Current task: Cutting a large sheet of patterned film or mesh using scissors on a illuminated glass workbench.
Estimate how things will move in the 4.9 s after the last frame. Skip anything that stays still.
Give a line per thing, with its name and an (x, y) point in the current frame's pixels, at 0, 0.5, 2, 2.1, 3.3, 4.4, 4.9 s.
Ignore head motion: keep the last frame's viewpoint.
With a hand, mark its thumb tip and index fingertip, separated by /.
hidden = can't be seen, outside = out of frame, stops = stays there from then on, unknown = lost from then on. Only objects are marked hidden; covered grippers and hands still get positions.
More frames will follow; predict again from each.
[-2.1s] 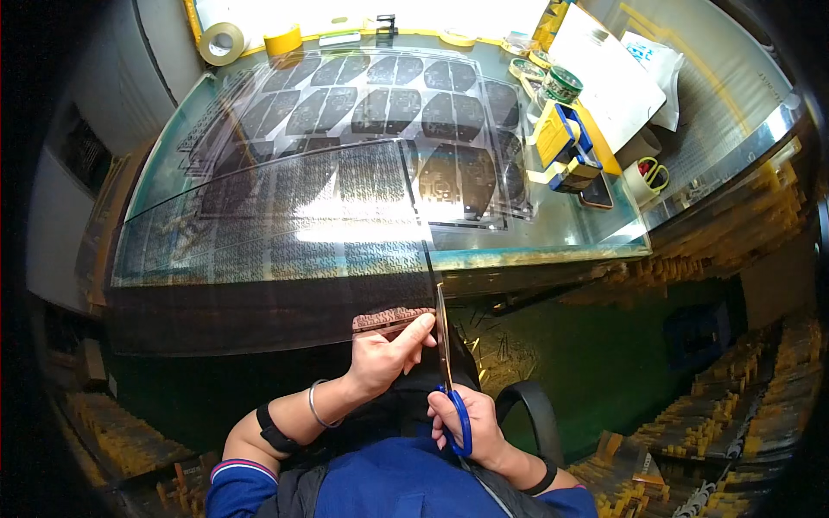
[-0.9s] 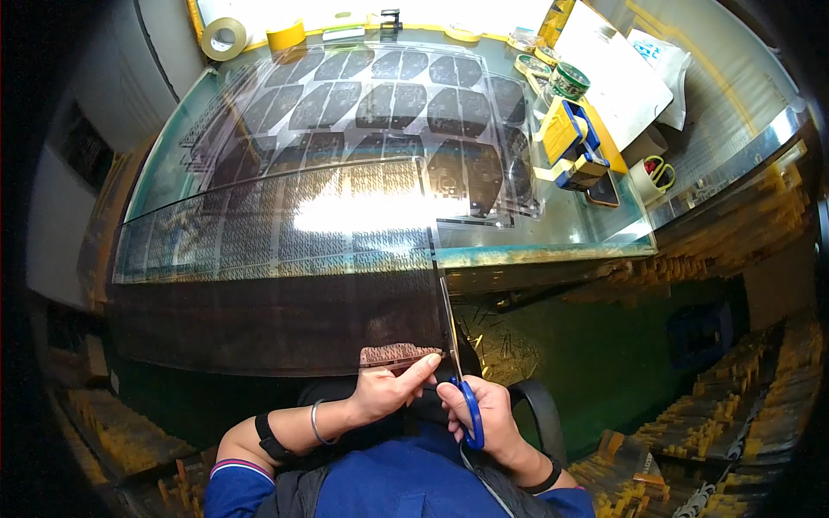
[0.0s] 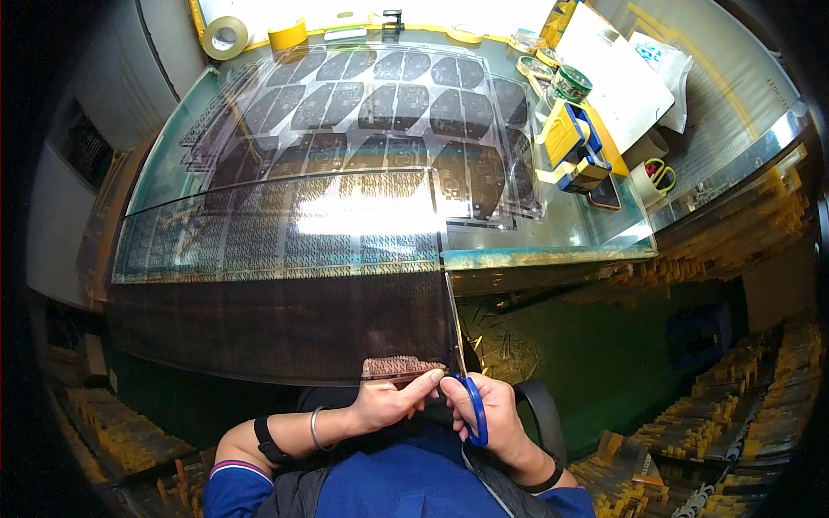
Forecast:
blue-handled scissors: (464, 376) (462, 387) (462, 386) (460, 386) (461, 382) (465, 379) (525, 336)
finely patterned transparent film sheet: (290, 278) (266, 243) (269, 255) (269, 255) (286, 272) (294, 279) (275, 276)
left hand: (437, 373)/(441, 383) (407, 321)/(414, 323) (410, 326)/(411, 334) (410, 326)/(411, 334) (437, 355)/(437, 365) (447, 372)/(450, 387) (429, 371)/(433, 384)
right hand: (447, 384)/(443, 399) (450, 401)/(462, 412) (442, 401)/(455, 419) (441, 401)/(454, 419) (441, 388)/(456, 398) (446, 385)/(455, 390) (484, 351)/(489, 340)

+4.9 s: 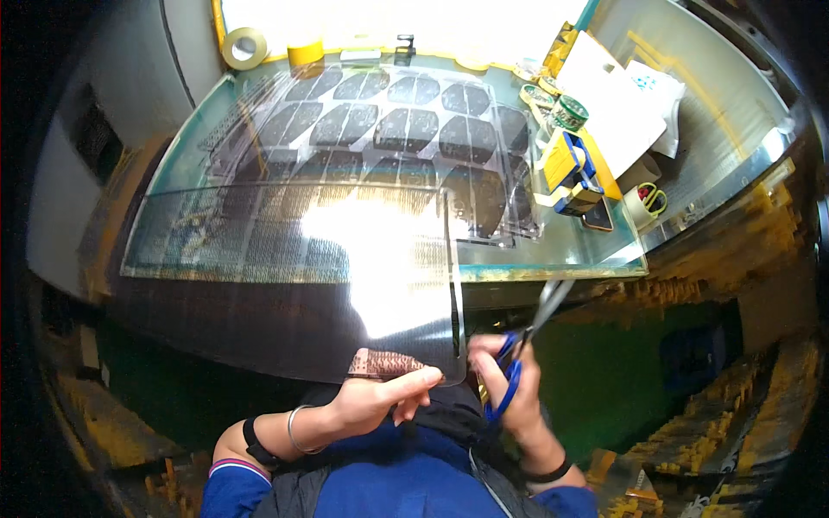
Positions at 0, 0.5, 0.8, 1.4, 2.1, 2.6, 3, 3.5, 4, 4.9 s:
blue-handled scissors: (521, 344) (447, 274) (442, 295) (479, 312) (460, 378) (449, 379) (453, 386) (454, 384) (455, 386) (461, 383)
finely patterned transparent film sheet: (291, 278) (254, 245) (261, 198) (278, 224) (288, 238) (295, 240) (299, 256) (292, 261) (293, 277) (298, 288)
left hand: (432, 373)/(435, 386) (229, 249)/(241, 236) (360, 70)/(361, 105) (411, 366)/(413, 376) (422, 309)/(430, 310) (431, 313)/(439, 314) (435, 320)/(443, 320) (431, 336)/(434, 339) (431, 359)/(434, 367) (436, 384)/(439, 392)
right hand: (482, 358)/(487, 348) (412, 270)/(427, 264) (396, 307)/(405, 313) (462, 308)/(447, 316) (479, 384)/(433, 419) (446, 390)/(430, 415) (436, 397)/(434, 416) (435, 396)/(439, 417) (435, 398)/(441, 416) (443, 388)/(442, 408)

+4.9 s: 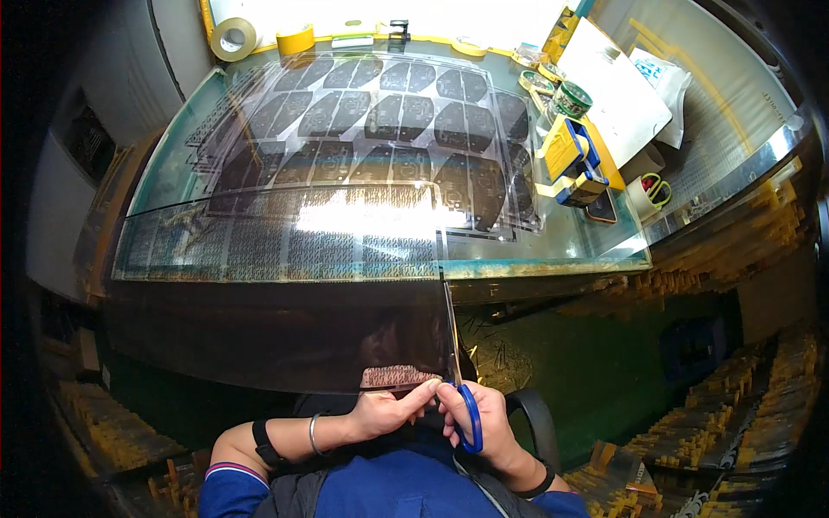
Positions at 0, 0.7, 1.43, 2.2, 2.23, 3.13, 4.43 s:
finely patterned transparent film sheet: (290, 287) (263, 251) (264, 254) (278, 267) (278, 267) (290, 281) (294, 286)
left hand: (434, 385)/(438, 392) (394, 324)/(401, 331) (406, 325)/(408, 335) (425, 339)/(425, 348) (427, 341)/(427, 351) (438, 365)/(439, 378) (447, 376)/(449, 399)
right hand: (441, 389)/(441, 409) (445, 407)/(456, 418) (450, 405)/(455, 419) (430, 398)/(449, 416) (430, 397)/(449, 414) (436, 392)/(440, 404) (443, 389)/(452, 393)

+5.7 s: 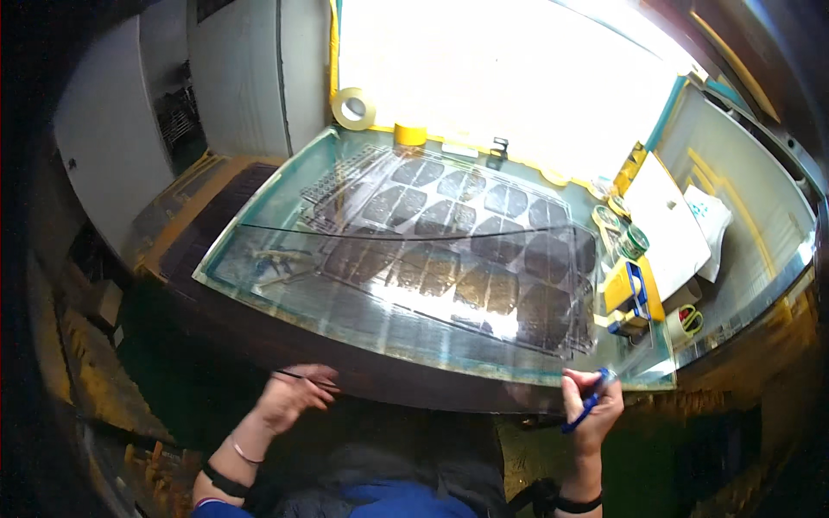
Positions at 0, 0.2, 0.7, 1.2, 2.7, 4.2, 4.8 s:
blue-handled scissors: (596, 395) (621, 401) (630, 413) (601, 427) (567, 330) (591, 327) (602, 324)
finely patterned transparent film sheet: (408, 317) (395, 331) (408, 327) (433, 297) (420, 278) (446, 255) (446, 255)
transparent film sheet with columns of printed labels: (223, 214) (223, 214) (223, 214) (223, 214) (223, 214) (213, 235) (232, 213)
left hand: (316, 380)/(329, 372) (199, 326)/(209, 327) (198, 297)/(190, 277) (467, 277)/(466, 266) (214, 267)/(215, 267) (191, 271)/(188, 273) (250, 339)/(244, 338)
right hand: (569, 379)/(583, 380) (585, 391)/(602, 394) (593, 402)/(609, 404) (566, 409)/(588, 412) (559, 348)/(582, 335) (574, 314)/(566, 317) (578, 319)/(574, 321)

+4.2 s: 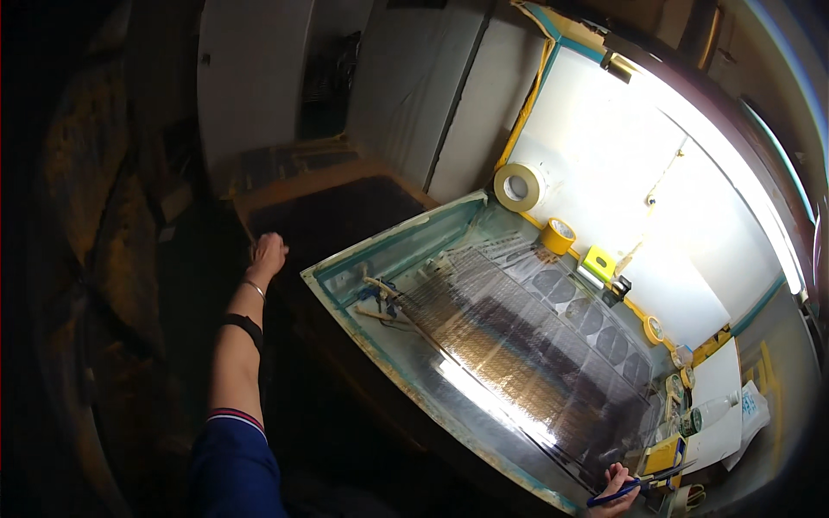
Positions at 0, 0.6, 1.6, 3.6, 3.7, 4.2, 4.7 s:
blue-handled scissors: (635, 484) (641, 483) (615, 482) outside stops
transparent film sheet with columns of printed labels: (330, 233) (461, 305) (515, 453) (534, 446) (535, 446) (532, 455) (525, 454)
left hand: (285, 249)/(281, 248) (372, 403)/(376, 408) (258, 284)/(273, 270) (538, 517)/(538, 517) (538, 517)/outside outside outside
right hand: (629, 470)/(620, 470) (627, 474)/(621, 473) (612, 469)/(612, 476) outside outside outside outside

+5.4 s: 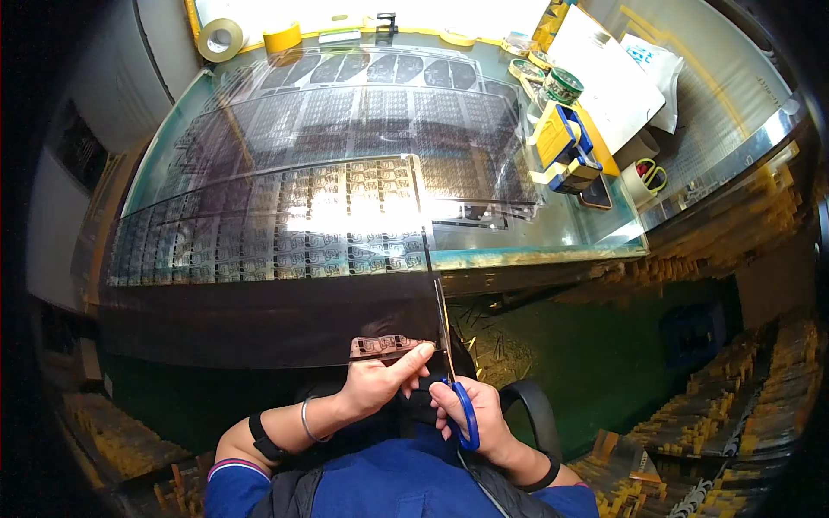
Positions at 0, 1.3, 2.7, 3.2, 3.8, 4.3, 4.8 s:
transparent film sheet with columns of printed labels: (280, 264) (278, 265) (264, 252) (270, 259) (277, 270) (286, 281) (287, 283)
left hand: (426, 348)/(429, 353) (420, 351)/(422, 357) (406, 316)/(407, 326) (415, 326)/(416, 336) (429, 348)/(431, 356) (439, 362)/(438, 378) (443, 369)/(443, 386)
right hand: (435, 385)/(436, 408) (444, 388)/(448, 406) (428, 397)/(445, 416) (426, 391)/(449, 409) (431, 385)/(448, 401) (438, 384)/(450, 395) (440, 384)/(446, 386)

